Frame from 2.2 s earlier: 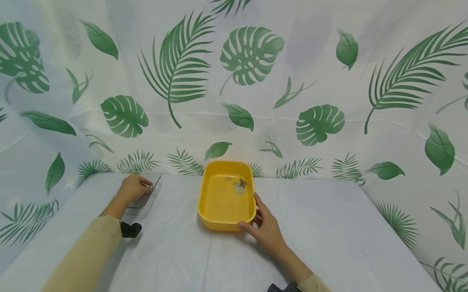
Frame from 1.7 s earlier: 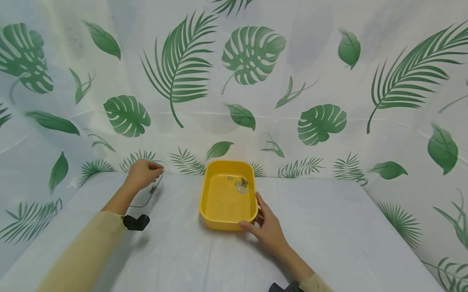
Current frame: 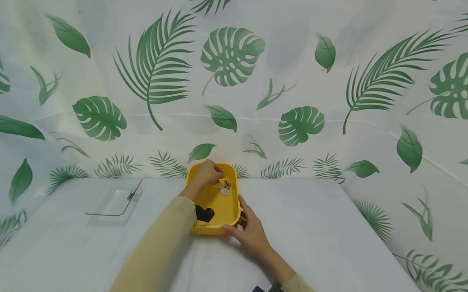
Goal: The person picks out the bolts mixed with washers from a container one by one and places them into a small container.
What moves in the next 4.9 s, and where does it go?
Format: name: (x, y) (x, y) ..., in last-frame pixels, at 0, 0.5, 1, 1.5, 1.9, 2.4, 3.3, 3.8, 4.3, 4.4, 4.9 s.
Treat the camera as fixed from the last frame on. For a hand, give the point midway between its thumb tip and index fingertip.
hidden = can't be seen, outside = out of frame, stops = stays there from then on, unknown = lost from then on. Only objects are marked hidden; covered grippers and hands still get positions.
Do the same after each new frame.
small metal bolt: hidden hidden hidden hidden (226, 173) (211, 171) (171, 181) (136, 181) (123, 184) (122, 185) (126, 188)
left hand: (231, 174) (234, 180) (234, 184) (236, 180) (236, 176) (222, 172) (184, 184) (152, 181) (138, 184) (137, 185) (139, 190)

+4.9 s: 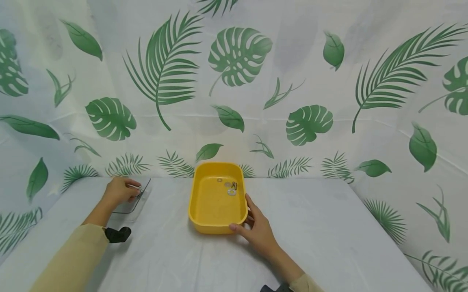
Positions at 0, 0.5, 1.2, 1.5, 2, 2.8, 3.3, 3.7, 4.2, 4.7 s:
left hand: (148, 189) (150, 191) (151, 190) (149, 189) (160, 173) (211, 171) (235, 178) (239, 178) (239, 180) (242, 183)

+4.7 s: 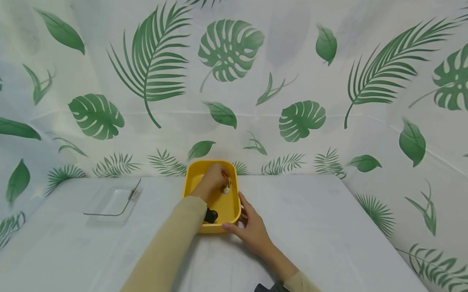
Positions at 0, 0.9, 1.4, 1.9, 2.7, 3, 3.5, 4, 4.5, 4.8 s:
small metal bolt: hidden hidden hidden hidden hidden (226, 177) (224, 174) (214, 175) (202, 175) (188, 175)
left hand: (235, 181) (230, 178) (231, 179) (234, 178) (235, 176) (235, 173) (234, 173) (224, 175) (213, 175) (199, 175)

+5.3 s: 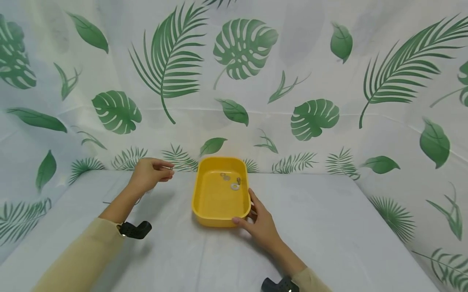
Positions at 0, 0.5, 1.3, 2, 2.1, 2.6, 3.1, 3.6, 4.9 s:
small metal bolt: (169, 168) (146, 170) (138, 179) (144, 182) (145, 182) (146, 183) hidden hidden hidden
left hand: (182, 169) (159, 170) (151, 179) (155, 182) (154, 183) (155, 184) (153, 183) (175, 162) (235, 163)

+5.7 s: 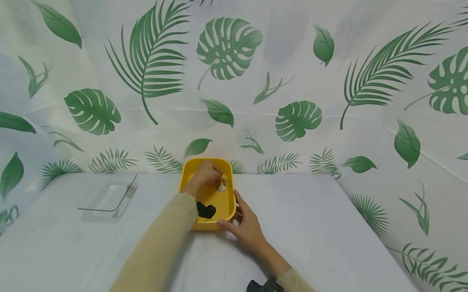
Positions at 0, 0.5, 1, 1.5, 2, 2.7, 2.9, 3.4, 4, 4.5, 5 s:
small metal bolt: (224, 182) (224, 182) hidden hidden hidden (215, 166) (203, 165) (171, 164) (134, 171) (121, 178) (122, 187)
left hand: (230, 176) (233, 179) (233, 179) (234, 178) (234, 176) (224, 166) (214, 165) (181, 165) (148, 169) (133, 179) (133, 189)

